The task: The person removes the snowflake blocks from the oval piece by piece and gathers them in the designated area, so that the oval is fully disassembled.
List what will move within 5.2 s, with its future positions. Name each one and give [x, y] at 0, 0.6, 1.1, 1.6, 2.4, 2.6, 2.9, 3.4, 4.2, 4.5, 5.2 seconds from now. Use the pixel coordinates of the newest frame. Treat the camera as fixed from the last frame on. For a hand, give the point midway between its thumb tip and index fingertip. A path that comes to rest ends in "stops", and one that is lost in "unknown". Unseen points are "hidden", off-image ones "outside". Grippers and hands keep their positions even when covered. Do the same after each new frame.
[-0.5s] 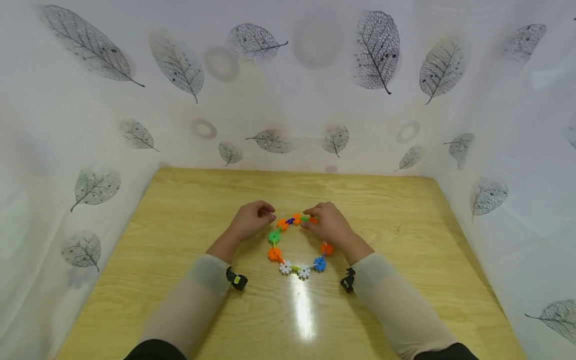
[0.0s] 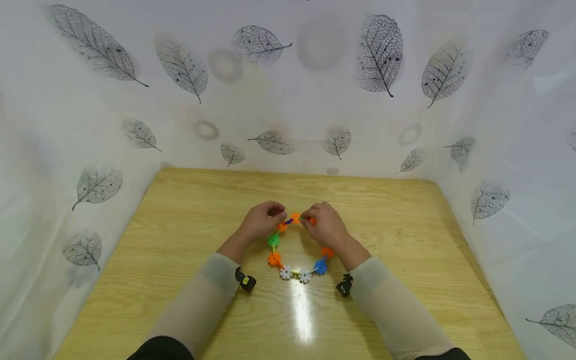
orange snowflake block: [312, 221] [315, 221] [317, 221] [318, 222] [326, 220] [326, 221] [322, 222] [320, 224] [318, 225] [318, 225] [314, 223]
left hand: [285, 213] [294, 213] [298, 218] [300, 219] [287, 212] [290, 215] [294, 215] [295, 213] [300, 223] stops
right hand: [300, 220] [298, 218] [301, 221] [303, 224] [312, 221] [311, 222] [308, 223] [305, 225] [303, 226] [302, 226] [316, 227]

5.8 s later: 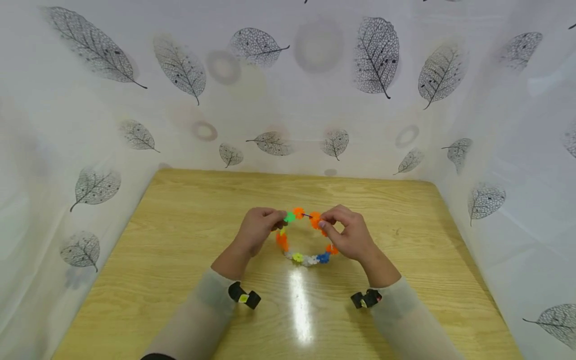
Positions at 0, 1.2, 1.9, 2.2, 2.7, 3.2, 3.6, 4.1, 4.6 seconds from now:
green snowflake block: [290, 217] [241, 215] [238, 219] stops
left hand: [288, 220] [236, 214] [231, 216] [231, 217] [230, 216] [240, 215] [268, 216] [307, 225] [308, 225]

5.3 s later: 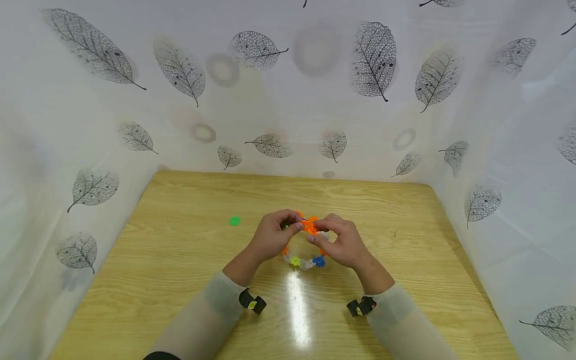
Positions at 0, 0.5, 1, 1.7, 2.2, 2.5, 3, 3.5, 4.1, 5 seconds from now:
orange snowflake block: [307, 226] [305, 225] [287, 216] [264, 204] [243, 204] [235, 208] [225, 217] [226, 220] [230, 220] hidden

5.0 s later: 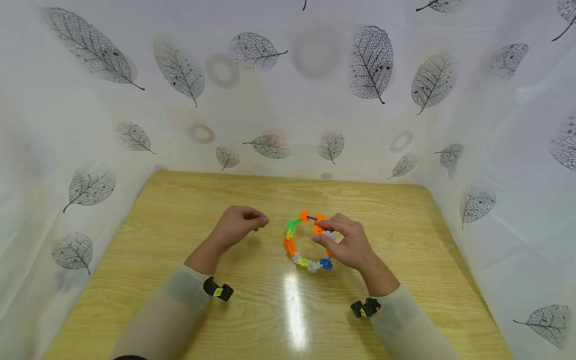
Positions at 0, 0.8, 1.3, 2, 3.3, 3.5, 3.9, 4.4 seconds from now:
orange snowflake block: [318, 229] [312, 234] [312, 234] [308, 232] [247, 213] [238, 213] [225, 214] [217, 218]
white snowflake block: [329, 235] hidden hidden [317, 236] stops
left hand: [267, 221] [306, 237] [306, 236] [303, 237] [242, 215] [232, 213] [219, 214] [210, 218]

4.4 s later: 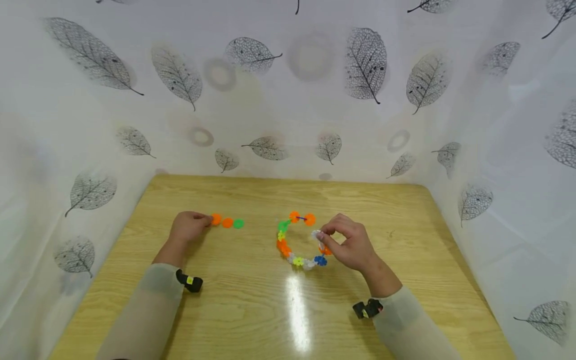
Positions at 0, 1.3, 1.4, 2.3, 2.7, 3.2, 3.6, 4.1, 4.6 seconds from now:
white snowflake block: [316, 235] [314, 235] [314, 235] [310, 236] [309, 236] [308, 233] [305, 231] [302, 231] [297, 224]
left hand: [210, 220] [222, 216] [230, 216] [298, 236] [307, 238] [305, 236] [303, 234] [300, 234] [291, 226]

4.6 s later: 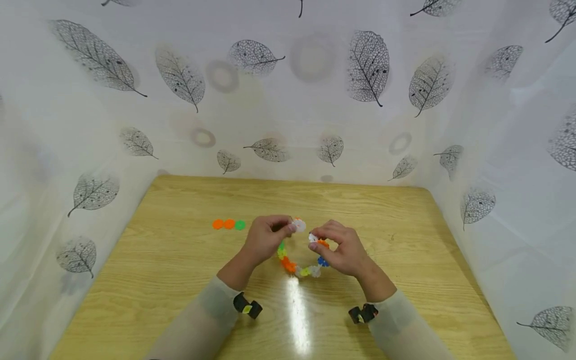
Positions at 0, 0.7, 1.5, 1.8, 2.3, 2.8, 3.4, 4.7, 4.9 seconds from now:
white snowflake block: [299, 226] [269, 210] [222, 210] [211, 216] [205, 224] stops
left hand: [293, 228] [264, 212] [217, 208] [205, 213] [200, 223] [200, 224] [200, 223] [248, 221] [261, 226]

